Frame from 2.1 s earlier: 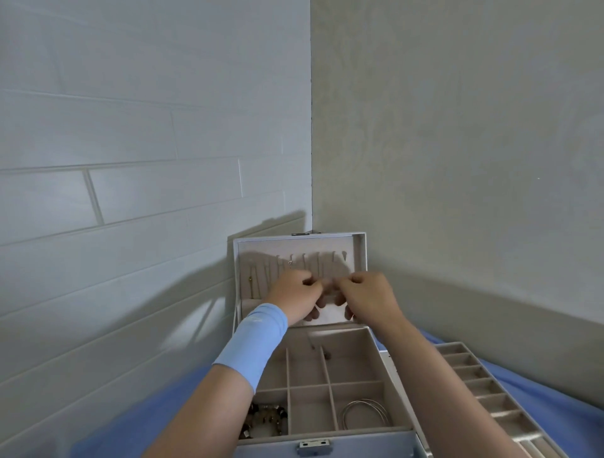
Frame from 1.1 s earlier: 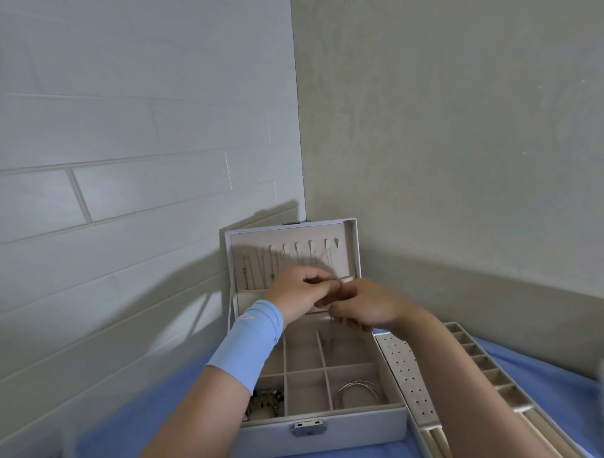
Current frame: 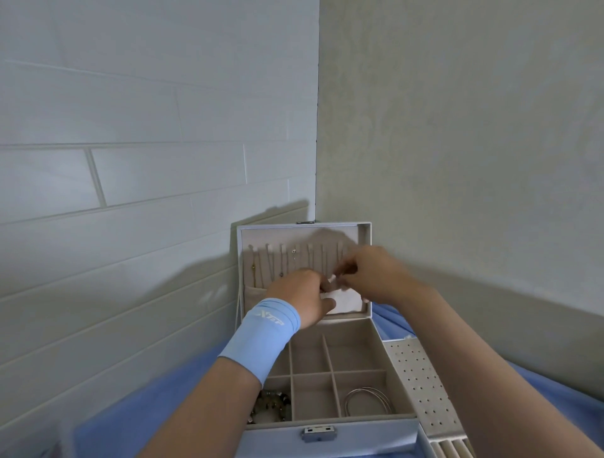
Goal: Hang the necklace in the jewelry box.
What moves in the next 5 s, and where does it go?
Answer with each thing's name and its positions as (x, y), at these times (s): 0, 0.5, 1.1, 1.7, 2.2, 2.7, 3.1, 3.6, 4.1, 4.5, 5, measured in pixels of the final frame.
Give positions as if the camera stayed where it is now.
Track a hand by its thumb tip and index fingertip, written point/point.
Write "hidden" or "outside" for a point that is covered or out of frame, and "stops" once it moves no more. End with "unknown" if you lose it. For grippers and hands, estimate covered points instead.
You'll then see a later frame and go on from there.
gold charm necklace: hidden hidden outside outside outside (333, 390) (325, 307) (333, 304) (342, 303) (349, 298) (353, 295)
left hand: (334, 297)/(331, 284) (318, 314)/(316, 297) outside outside (259, 386)/(259, 413) (311, 262)/(306, 279) (332, 229)/(332, 240) (336, 247)/(328, 266) (346, 277)/(353, 286) (352, 296)/(356, 295) (357, 289)/(362, 299)
right hand: (344, 276)/(335, 279) (326, 308)/(316, 306) outside outside (287, 404)/(280, 433) (361, 245)/(365, 272) (363, 224)/(364, 236) (364, 242)/(362, 249) (358, 264)/(351, 282) (351, 274)/(354, 286) (361, 268)/(351, 277)

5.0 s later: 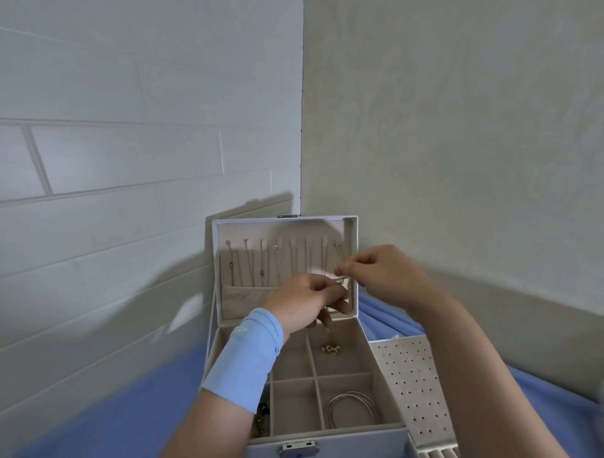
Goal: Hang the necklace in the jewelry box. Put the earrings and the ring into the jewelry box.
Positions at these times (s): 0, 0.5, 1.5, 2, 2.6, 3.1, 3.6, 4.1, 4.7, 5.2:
gold charm necklace: (337, 295) (335, 291) (338, 266) (337, 265) (336, 260) stops
jewelry box divider tray: (420, 389) (420, 389) (420, 389) (420, 389) (420, 389) (480, 408) (463, 337) (302, 355) (293, 364) (289, 366)
left hand: (343, 287)/(348, 298) (321, 276)/(328, 280) (330, 286)/(326, 278) (330, 291)/(325, 275) (385, 388)/(380, 377) (401, 394)/(410, 365) (379, 357)/(401, 286) (261, 420)/(284, 386) (260, 414)/(288, 392) (269, 416)/(271, 381)
right hand: (347, 265)/(336, 275) (335, 295)/(337, 307) (339, 265)/(331, 264) (343, 283)/(328, 276) (398, 400)/(393, 392) outside/(420, 396) (453, 373)/(412, 314) (312, 417)/(264, 387) (325, 410)/(302, 375) (293, 416)/(287, 382)

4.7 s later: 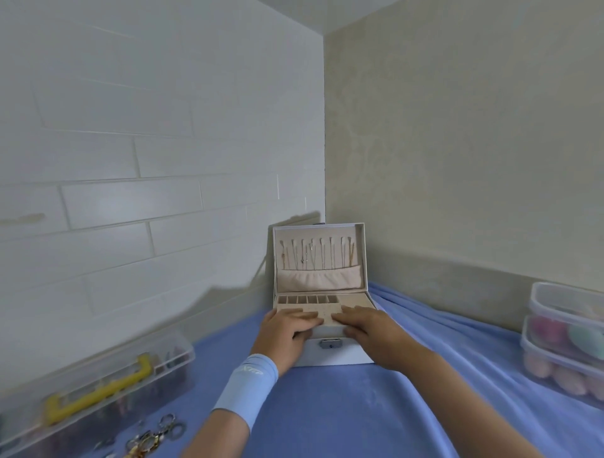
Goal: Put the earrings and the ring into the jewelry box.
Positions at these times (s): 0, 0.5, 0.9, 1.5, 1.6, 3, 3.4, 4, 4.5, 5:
pile of earrings and rings: (149, 439) (149, 439) (149, 439) outside outside outside outside (200, 425) (241, 416) (241, 416)
left hand: (309, 327)/(324, 317) (314, 328)/(313, 317) (234, 340)/(241, 328) outside/(135, 439) outside/(141, 439) outside outside (215, 423)/(216, 403) (184, 419)/(196, 387) outside/(174, 433)
right hand: (345, 325)/(331, 310) (328, 326)/(323, 316) (253, 341)/(246, 332) outside/(144, 443) outside/(144, 444) outside/(76, 449) outside/(120, 435) (227, 404)/(222, 395) (218, 404)/(206, 392) (216, 437)/(211, 430)

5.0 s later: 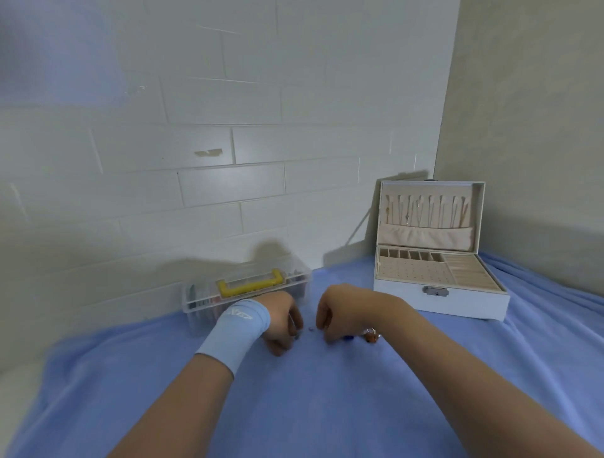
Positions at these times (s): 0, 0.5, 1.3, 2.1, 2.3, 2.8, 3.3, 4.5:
metal ring: hidden hidden (409, 253) (470, 279) (473, 280) (468, 281) hidden hidden
square gold stud earring: hidden hidden (410, 329) (410, 329) (410, 329) (410, 329) hidden (381, 244)
left hand: (285, 342)/(299, 329) (310, 340)/(306, 314) (407, 264)/(410, 257) (467, 278)/(466, 277) (464, 277)/(470, 278) (460, 277)/(466, 276) (407, 320)/(404, 314) (375, 248)/(382, 242)
right hand: (334, 337)/(328, 333) (340, 305)/(335, 309) (413, 254)/(411, 252) (474, 281)/(473, 279) (475, 279)/(474, 278) (465, 281)/(464, 278) (417, 330)/(413, 326) (385, 245)/(384, 246)

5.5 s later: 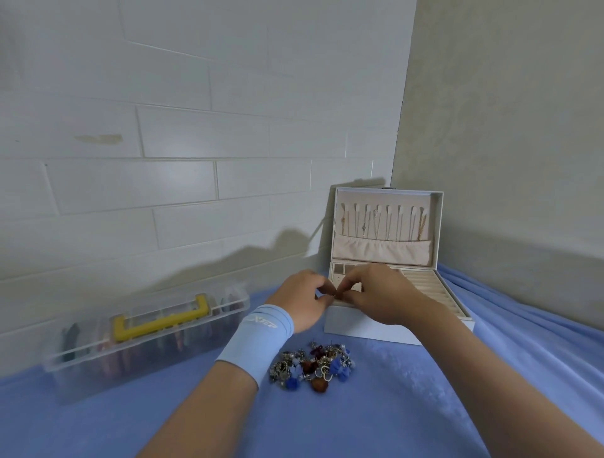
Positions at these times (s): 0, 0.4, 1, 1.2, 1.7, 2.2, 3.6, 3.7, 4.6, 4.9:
blue flower bead earring: (339, 368) (333, 370) (338, 301) (339, 274) (348, 243) (339, 241) (341, 267) (339, 269) hidden hidden
left hand: (332, 295)/(336, 294) (328, 345)/(328, 342) (343, 308)/(342, 311) (335, 274)/(340, 275) (347, 240)/(349, 237) (335, 237)/(340, 235) (333, 262)/(340, 269) (332, 263)/(344, 266) (320, 279)/(324, 275) (300, 337)/(300, 338)
right hand: (341, 291)/(335, 296) (343, 375)/(343, 357) (340, 295)/(348, 313) (346, 273)/(343, 287) (349, 245)/(347, 245) (343, 238)/(342, 238) (344, 257)/(343, 264) (345, 264)/(338, 267) (343, 264)/(330, 269) (324, 307)/(317, 311)

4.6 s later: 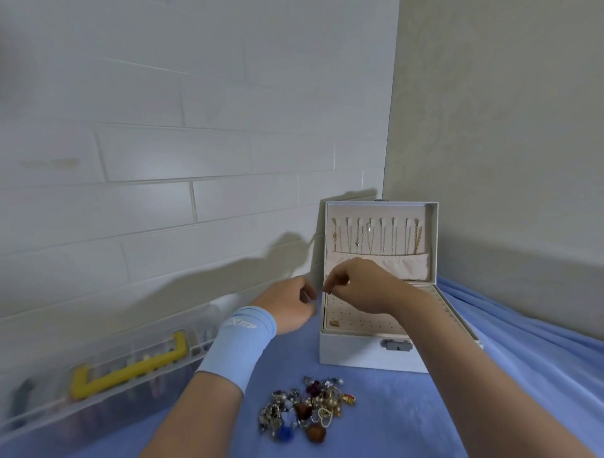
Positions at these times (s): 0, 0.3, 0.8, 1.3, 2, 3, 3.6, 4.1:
blue flower bead earring: (284, 432) (284, 432) (271, 410) (291, 347) (302, 302) (347, 289) stops
left hand: (312, 305)/(317, 298) (292, 375)/(292, 376) (272, 404)/(269, 394) (302, 342)/(302, 337) (306, 303)/(310, 305) (336, 281)/(345, 280) (338, 288)/(346, 291) (335, 286)/(348, 289)
right hand: (336, 286)/(323, 292) (318, 338)/(311, 342) (273, 420)/(282, 403) (294, 344)/(308, 356) (310, 287)/(311, 301) (335, 280)/(346, 288) (353, 283)/(344, 283) (347, 286)/(347, 287)

